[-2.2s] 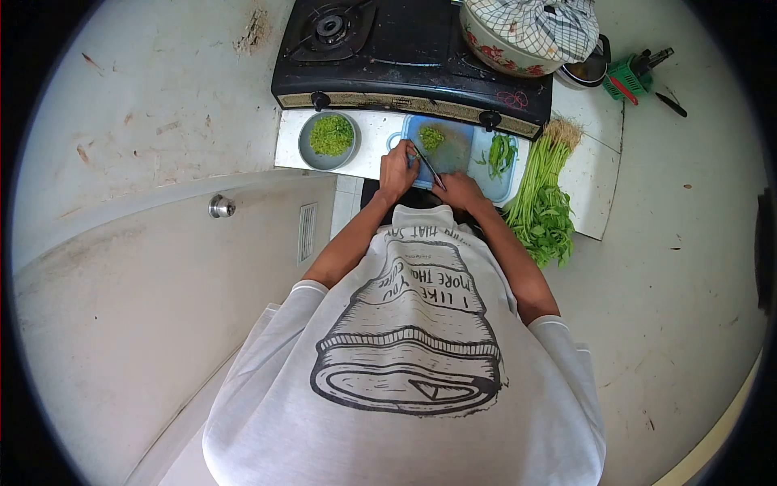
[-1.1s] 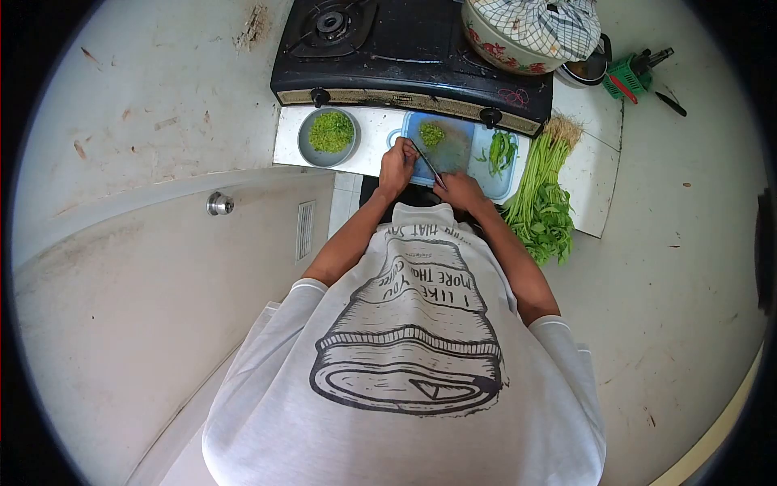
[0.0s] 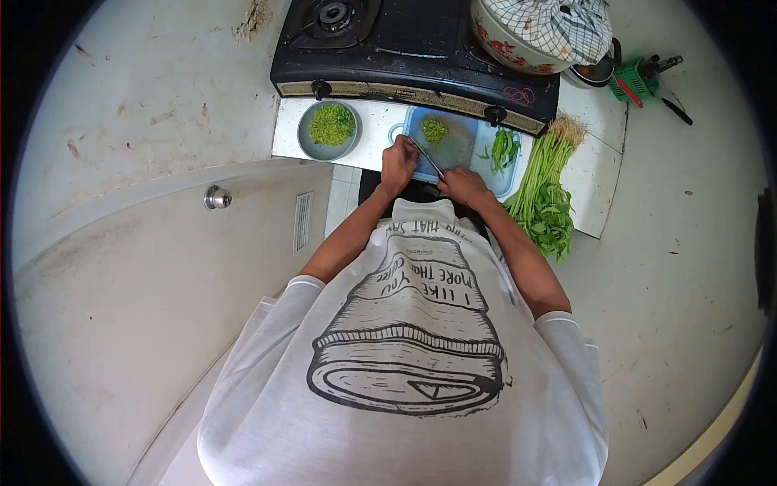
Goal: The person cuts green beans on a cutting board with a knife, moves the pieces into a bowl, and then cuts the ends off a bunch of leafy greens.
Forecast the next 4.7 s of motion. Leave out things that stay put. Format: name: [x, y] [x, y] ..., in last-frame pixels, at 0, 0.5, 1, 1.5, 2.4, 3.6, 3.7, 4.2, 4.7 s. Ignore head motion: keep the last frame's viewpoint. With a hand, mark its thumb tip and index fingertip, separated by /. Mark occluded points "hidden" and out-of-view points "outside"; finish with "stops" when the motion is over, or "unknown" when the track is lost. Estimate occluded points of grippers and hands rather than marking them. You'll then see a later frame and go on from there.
red-handled kitchen knife: [435, 166] [437, 166] [440, 167] [438, 168] [442, 149] [439, 160] [438, 161] [442, 168] [455, 167]
left hand: [415, 152]/[410, 143] [417, 153]/[410, 143] [415, 153]/[412, 144] [397, 153]/[395, 147] [417, 161]/[433, 139] [409, 138]/[446, 130] [409, 136]/[446, 128] [414, 129]/[435, 104] [424, 129]/[433, 124]
right hand: [441, 183]/[449, 184] [443, 183]/[452, 182] [446, 185]/[455, 185] [446, 186]/[453, 184] [446, 171]/[454, 165] [427, 182]/[440, 187] [426, 185]/[439, 190] [427, 182]/[435, 192] [453, 182]/[460, 184]

